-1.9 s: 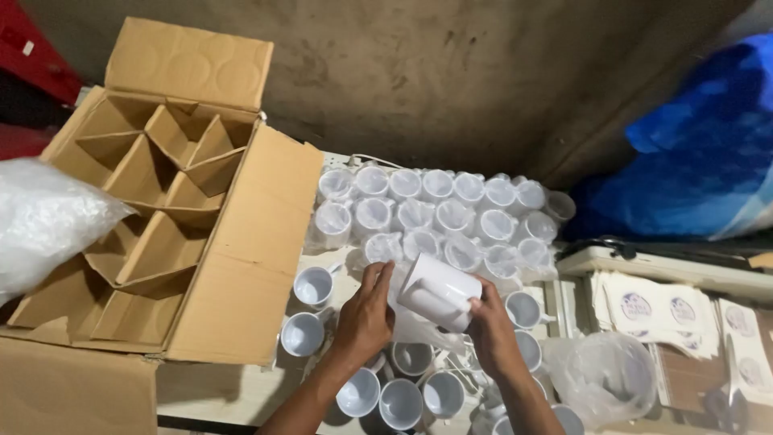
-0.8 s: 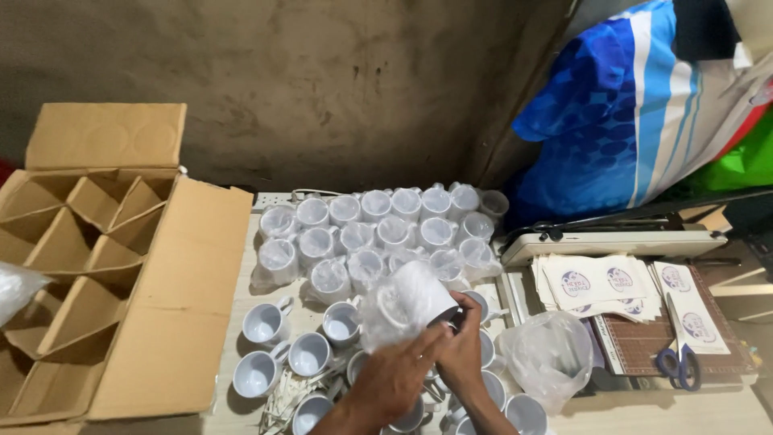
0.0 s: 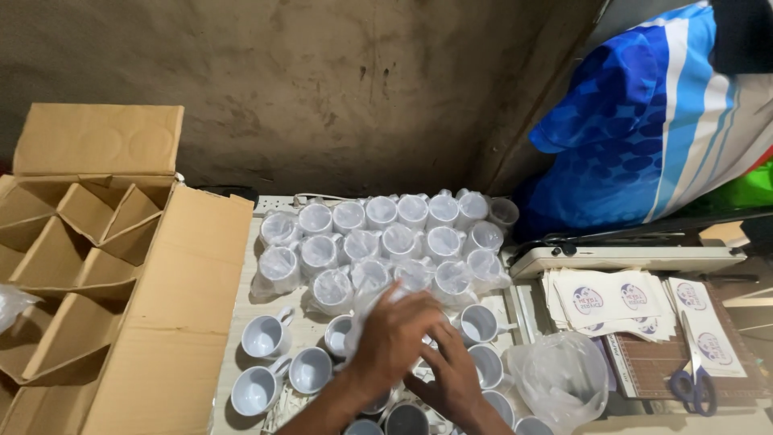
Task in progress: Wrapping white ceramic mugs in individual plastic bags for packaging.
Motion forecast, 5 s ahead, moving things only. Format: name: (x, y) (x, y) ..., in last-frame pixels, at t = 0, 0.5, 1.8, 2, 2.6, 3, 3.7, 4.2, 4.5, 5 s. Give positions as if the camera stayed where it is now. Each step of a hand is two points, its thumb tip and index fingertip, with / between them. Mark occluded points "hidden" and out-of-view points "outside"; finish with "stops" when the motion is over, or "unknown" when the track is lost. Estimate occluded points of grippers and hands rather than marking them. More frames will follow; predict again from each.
white ceramic mug: (405, 308) (429, 292) (386, 338) (381, 338) (377, 351) (382, 351) (387, 354) (392, 358) (393, 357) (396, 363)
clear plastic bag: (380, 307) (428, 301) (393, 339) (396, 336) (388, 354) (394, 354) (395, 353) (389, 357) (397, 361) (396, 365)
left hand: (430, 315)/(433, 320) (432, 358)/(435, 340) (344, 313)/(389, 310) (341, 324)/(374, 313) (340, 320)/(381, 316) (342, 323)/(380, 321) (345, 334)/(380, 334) (358, 333)/(396, 326) (351, 338)/(389, 336) (359, 341)/(393, 336)
right hand: (406, 372)/(414, 340) (410, 345)/(459, 309) (419, 325)/(418, 315) (462, 298)/(459, 288) (421, 421)/(415, 378) (410, 354)/(418, 307) (417, 321)/(408, 305) (391, 348)/(392, 331) (432, 299)/(421, 310) (394, 361)/(400, 339)

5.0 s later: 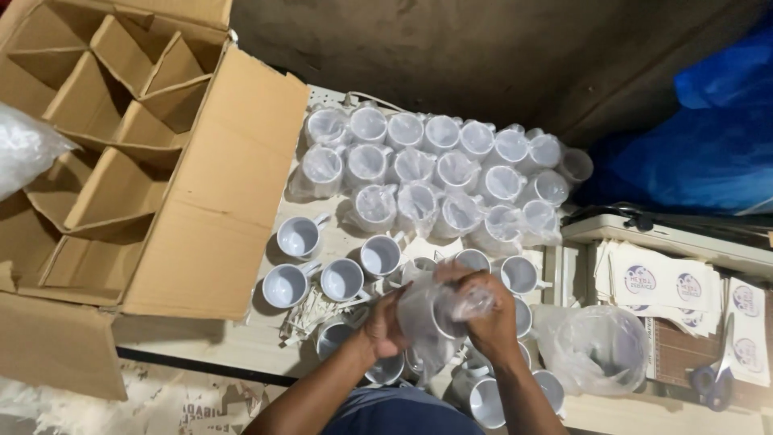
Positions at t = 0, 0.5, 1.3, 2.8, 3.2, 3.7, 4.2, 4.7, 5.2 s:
white ceramic mug: (437, 311) (411, 302) (397, 226) (320, 212) (338, 212) stops
clear plastic bag: (437, 313) (407, 311) (396, 236) (321, 214) (337, 215) stops
white ceramic mug: (298, 238) (298, 238) (293, 233) (322, 255) (365, 256) (472, 295) (516, 292) (518, 290) (512, 302)
clear plastic bag: hidden hidden hidden hidden hidden hidden hidden (588, 337) (605, 355)
left hand: (404, 281)/(434, 282) (387, 277)/(412, 276) (341, 241)/(324, 216) (332, 282)/(336, 230) (369, 285)/(374, 228) (477, 322)/(490, 270) (521, 322)/(536, 273) (532, 325)/(541, 268) (585, 404)/(596, 371)
right hand: (442, 311)/(452, 291) (432, 313)/(431, 306) (408, 227)/(419, 199) (324, 222)/(299, 215) (419, 219)/(414, 202) (520, 330)/(520, 317) (609, 375)/(606, 366) (584, 333)/(592, 315) (622, 357)/(630, 355)

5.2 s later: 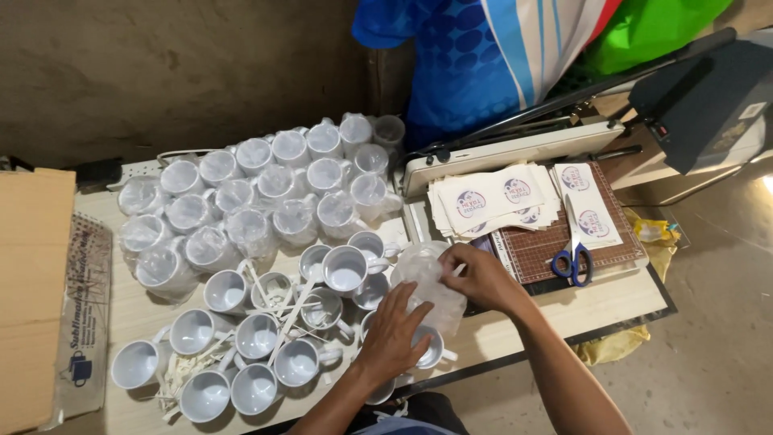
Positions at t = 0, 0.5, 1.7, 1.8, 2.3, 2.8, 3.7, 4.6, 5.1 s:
white ceramic mug: (344, 269) (344, 269) (344, 269) (344, 269) (344, 269) (358, 267) (357, 241) (295, 283) (292, 254)
clear plastic bag: (429, 285) (417, 283) (262, 283) (257, 279) (263, 273) (256, 261) (254, 269) (248, 258) (281, 267)
left hand: (430, 337)/(429, 303) (411, 300)/(361, 250) (233, 279)/(226, 265) (202, 275)/(201, 259) (248, 259)/(249, 252) (206, 260)/(210, 249) (219, 276)/(220, 233) (232, 300)/(263, 251) (254, 290)/(263, 256)
right hand: (442, 281)/(450, 275) (455, 260)/(461, 258) (297, 255)/(301, 246) (308, 246)/(302, 236) (277, 254)/(270, 238) (293, 288)/(292, 259) (328, 267)/(361, 221) (290, 323)/(276, 271) (295, 289)/(301, 244)

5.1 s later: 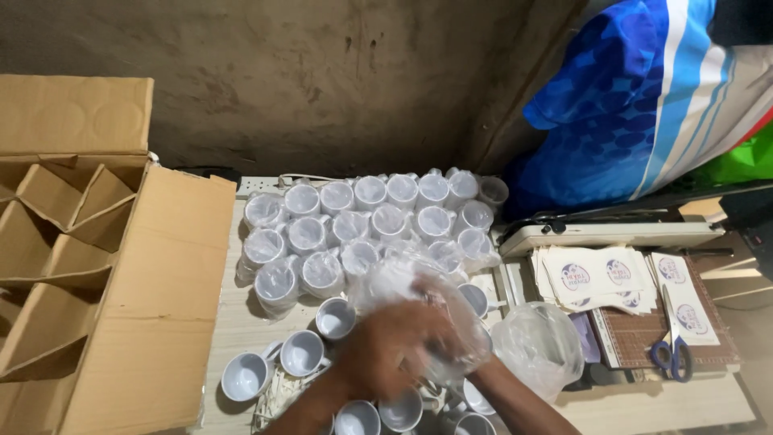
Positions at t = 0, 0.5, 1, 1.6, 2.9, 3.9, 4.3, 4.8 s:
white ceramic mug: (396, 288) (393, 331) (381, 336) (387, 324) (385, 326) (399, 338) (385, 339) (377, 333)
clear plastic bag: (417, 304) (426, 336) (384, 321) (388, 314) (396, 317) (393, 327) (378, 332) (374, 334)
left hand: (414, 327)/(426, 296) (368, 284)/(395, 291) (372, 305)/(400, 309) (354, 302)/(380, 301) (350, 301)/(385, 296) (365, 313)/(404, 315) (353, 318)/(389, 318) (347, 311)/(380, 305)
right hand: (412, 327)/(417, 282) (414, 359)/(397, 323) (408, 367)/(389, 345) (430, 350)/(427, 335) (407, 315)/(423, 258) (405, 304)/(411, 300) (367, 388)/(386, 353) (374, 373)/(376, 297)

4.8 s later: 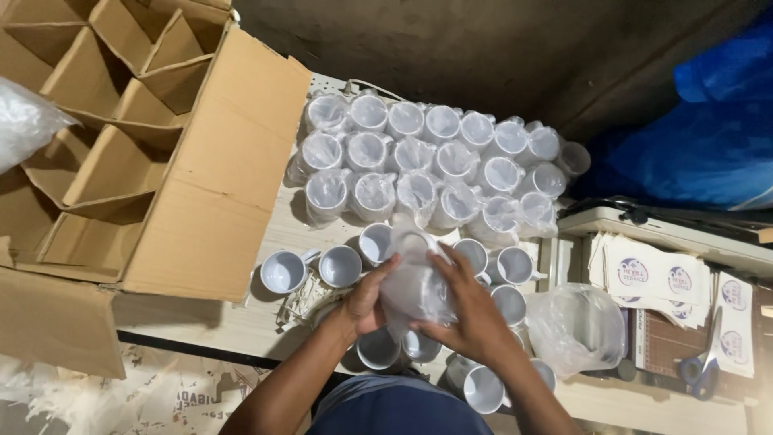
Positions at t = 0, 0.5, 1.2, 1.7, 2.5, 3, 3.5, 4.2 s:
white ceramic mug: (418, 288) (379, 222) (268, 187) (267, 192) (284, 189) stops
clear plastic bag: (415, 288) (376, 222) (268, 189) (268, 193) (283, 194) stops
clear plastic bag: hidden hidden hidden hidden hidden (557, 326) (580, 343) (608, 355)
left hand: (393, 257)/(422, 259) (372, 281)/(361, 218) (260, 226)/(236, 188) (266, 223)/(249, 189) (427, 296)/(434, 272) (518, 369)/(526, 349) (572, 393)/(570, 353) (552, 401)/(556, 367)
right hand: (411, 327)/(433, 253) (369, 244)/(393, 208) (252, 207)/(270, 161) (266, 205)/(270, 166) (593, 320)/(593, 307) (562, 359)/(561, 328) (582, 371)/(586, 365) (709, 372)/(695, 370)

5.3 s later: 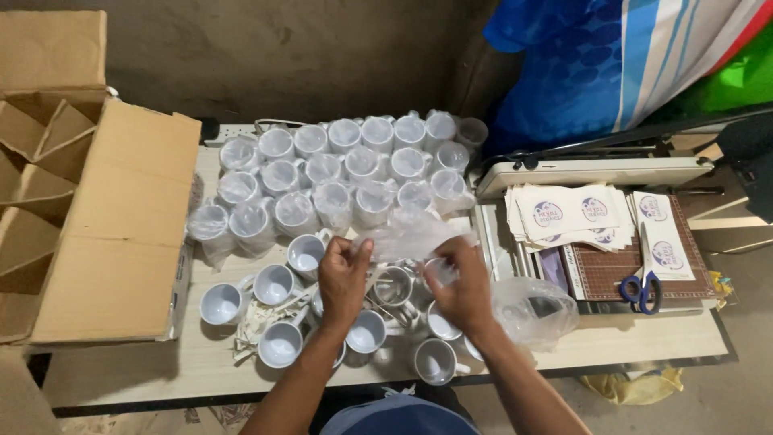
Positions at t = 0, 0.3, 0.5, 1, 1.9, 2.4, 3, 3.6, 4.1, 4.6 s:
white ceramic mug: (433, 239) (433, 239) (433, 239) (433, 239) (443, 239) (447, 247) (401, 250) (398, 238) (402, 250) (410, 252)
clear plastic bag: (405, 238) (380, 228) (382, 255) (377, 260) (395, 254) (396, 252) (392, 222) (422, 234) (431, 261) (432, 260)
left hand: (369, 243)/(360, 256) (373, 266)/(387, 270) (365, 259)/(357, 257) (348, 264)/(361, 259) (354, 268)/(367, 224) (366, 274)/(381, 222) (407, 285)/(434, 251) (426, 319)/(452, 292) (351, 228)/(363, 237) (354, 255)/(361, 269)
right hand: (419, 268)/(437, 254) (383, 271)/(389, 255) (403, 260)/(409, 246) (400, 266)/(399, 242) (427, 247)/(454, 226) (441, 292)/(474, 252) (417, 304)/(416, 275) (395, 281)/(418, 240) (398, 296)/(419, 254) (401, 293)/(431, 253)

